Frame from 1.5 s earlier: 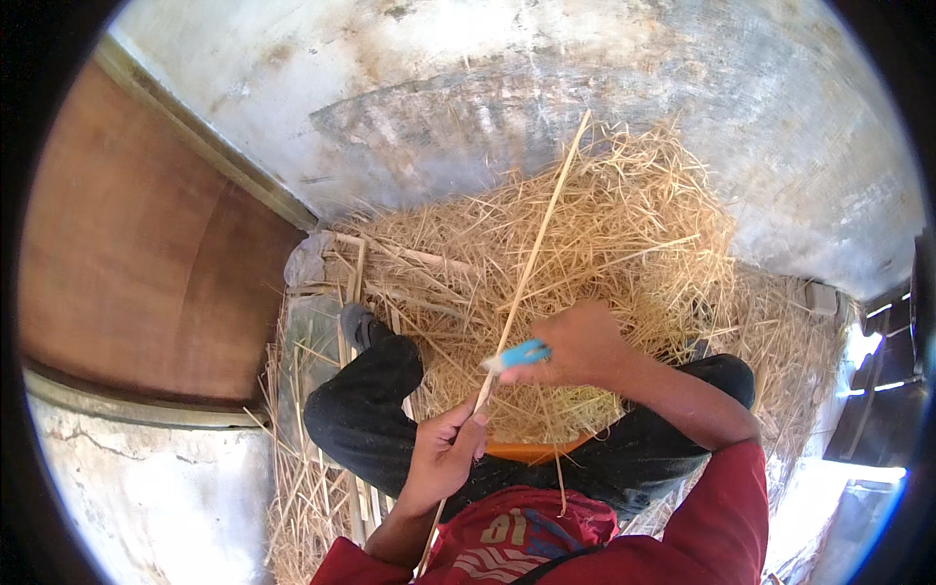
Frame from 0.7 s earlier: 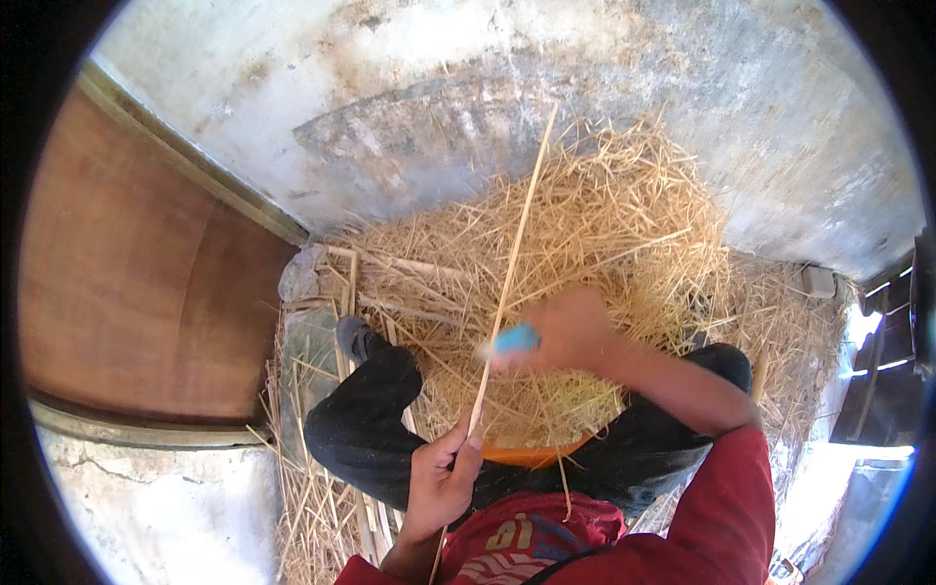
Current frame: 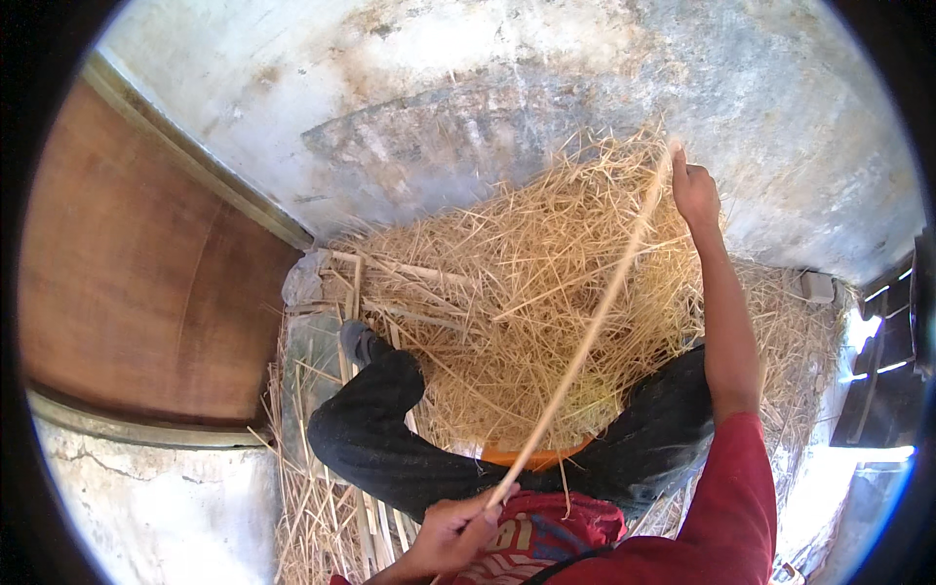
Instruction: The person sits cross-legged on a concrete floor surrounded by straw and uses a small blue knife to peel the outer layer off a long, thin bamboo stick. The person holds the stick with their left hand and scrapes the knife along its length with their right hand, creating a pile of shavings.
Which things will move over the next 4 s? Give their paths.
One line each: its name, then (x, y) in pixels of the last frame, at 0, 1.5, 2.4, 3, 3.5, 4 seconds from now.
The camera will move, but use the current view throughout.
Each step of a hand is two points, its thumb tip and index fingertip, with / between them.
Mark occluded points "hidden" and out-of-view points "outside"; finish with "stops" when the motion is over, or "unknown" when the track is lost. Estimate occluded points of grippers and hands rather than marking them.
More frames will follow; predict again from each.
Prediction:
long thin bamboo stick: (579, 358) (528, 342) (500, 324) (514, 322) (515, 328) (563, 362)
small blue utility knife: hidden (592, 202) (524, 353) (555, 252) (553, 255) hidden
left hand: (493, 503)/(506, 475) (486, 486)/(504, 466) (472, 427)/(491, 406) (478, 436)/(498, 415) (481, 459)/(500, 438) (481, 499)/(505, 487)
right hand: (658, 150)/(666, 193) (578, 196)/(611, 213) (509, 380)/(557, 344) (517, 300)/(565, 278) (536, 267)/(578, 258) (658, 157)/(660, 204)

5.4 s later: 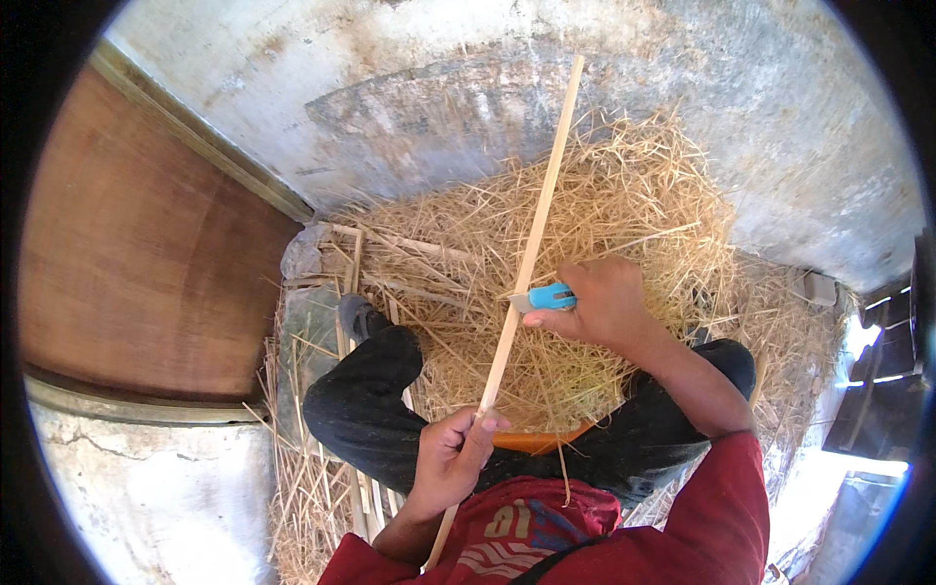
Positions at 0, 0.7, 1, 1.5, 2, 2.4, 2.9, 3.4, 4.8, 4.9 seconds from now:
long thin bamboo stick: (515, 307) (533, 325) (535, 328) (561, 351) (499, 317) (517, 330) (530, 334) (557, 337) (508, 315) (533, 333)
small blue utility knife: (551, 297) (590, 228) (591, 227) (565, 259) (537, 294) (559, 273) (579, 251) (642, 173) (553, 251) (605, 194)
left hand: (489, 420)/(503, 427) (500, 448)/(504, 453) (499, 461)/(504, 466) (490, 500)/(495, 503) (477, 426)/(489, 429) (488, 446)/(493, 442) (497, 460)/(503, 458) (500, 493)/(504, 486) (493, 413)/(498, 393) (496, 435)/(503, 416)
right hand: (520, 344)/(569, 308) (560, 250)/(607, 237) (568, 242)/(610, 230) (691, 140)/(697, 174) (515, 323)/(563, 300) (533, 303)/(578, 279) (558, 271)/(601, 250) (644, 159)/(667, 179) (540, 266)/(584, 247) (577, 203)/(613, 214)

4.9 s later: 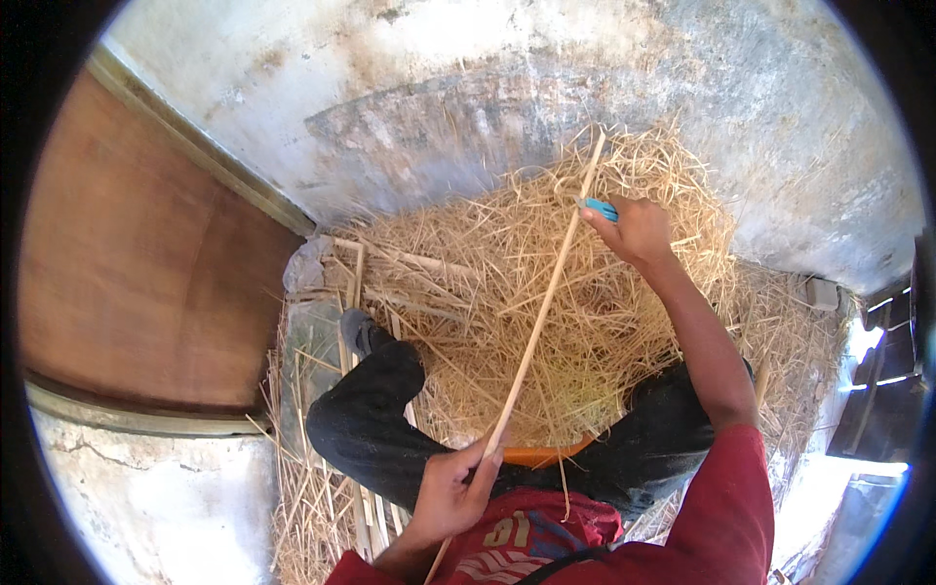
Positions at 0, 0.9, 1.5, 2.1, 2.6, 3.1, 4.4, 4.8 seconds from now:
long thin bamboo stick: (529, 351) (491, 338) (496, 335) (494, 342) (535, 394) (498, 355) (517, 372) (517, 359)
small blue utility knife: (601, 209) (508, 381) (521, 357) (524, 331) (702, 185) (539, 311) (573, 226) (567, 268)
left hand: (494, 452)/(500, 433) (471, 428)/(487, 440) (487, 430)/(488, 435) (487, 442)/(488, 446) (483, 512)/(482, 515) (474, 477)/(479, 451) (494, 444)/(506, 435) (495, 439)/(505, 429)
right hand: (573, 219)/(610, 228) (502, 397)/(543, 359) (507, 378)/(556, 335) (514, 334)/(560, 307) (674, 162)/(683, 201) (515, 343)/(560, 314) (543, 238)/(567, 265) (541, 306)/(590, 288)

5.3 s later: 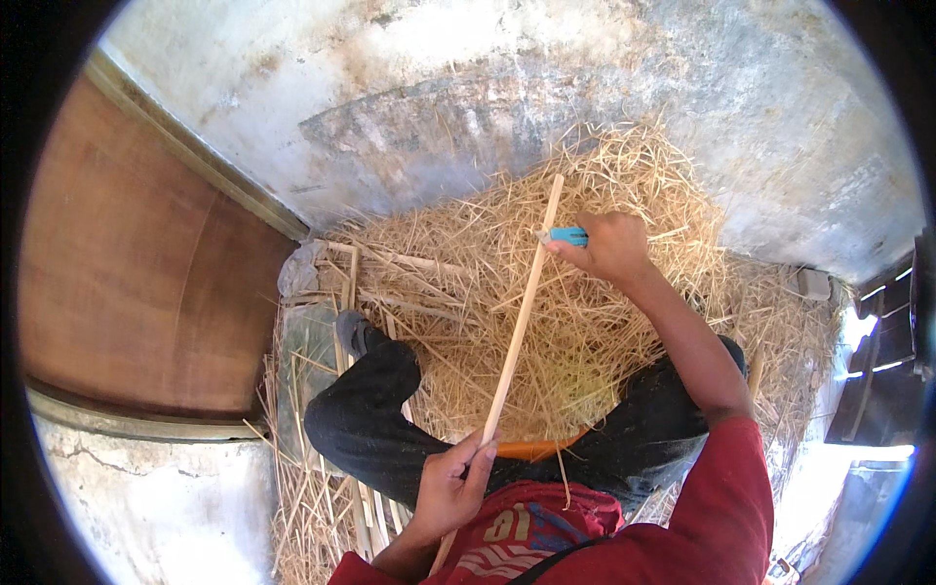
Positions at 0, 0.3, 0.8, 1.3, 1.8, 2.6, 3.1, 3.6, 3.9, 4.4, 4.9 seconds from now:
long thin bamboo stick: (509, 369) (543, 396) (532, 353) (501, 348) (494, 351) (501, 361) (542, 379) (495, 350) (494, 348) (512, 369) (519, 373)
small blue utility knife: (569, 237) (580, 229) (600, 213) (552, 266) (511, 364) (531, 339) (540, 301) (548, 262) (526, 310) (569, 232) (579, 217)
left hand: (489, 451)/(493, 435) (495, 483)/(501, 466) (500, 452)/(511, 425) (481, 435)/(485, 405) (477, 447)/(475, 417) (474, 465)/(479, 436) (483, 505)/(492, 484) (472, 452)/(475, 424) (475, 459)/(476, 430) (486, 477)/(490, 447) (485, 495)/(487, 466)
right hand: (545, 252)/(584, 243) (648, 153)/(659, 195) (563, 218)/(569, 244) (523, 306)/(569, 292) (507, 359)/(552, 327) (517, 345)/(558, 317) (638, 154)/(652, 196) (517, 295)/(561, 286) (510, 326)/(555, 308) (548, 240)/(584, 246) (561, 223)/(591, 223)

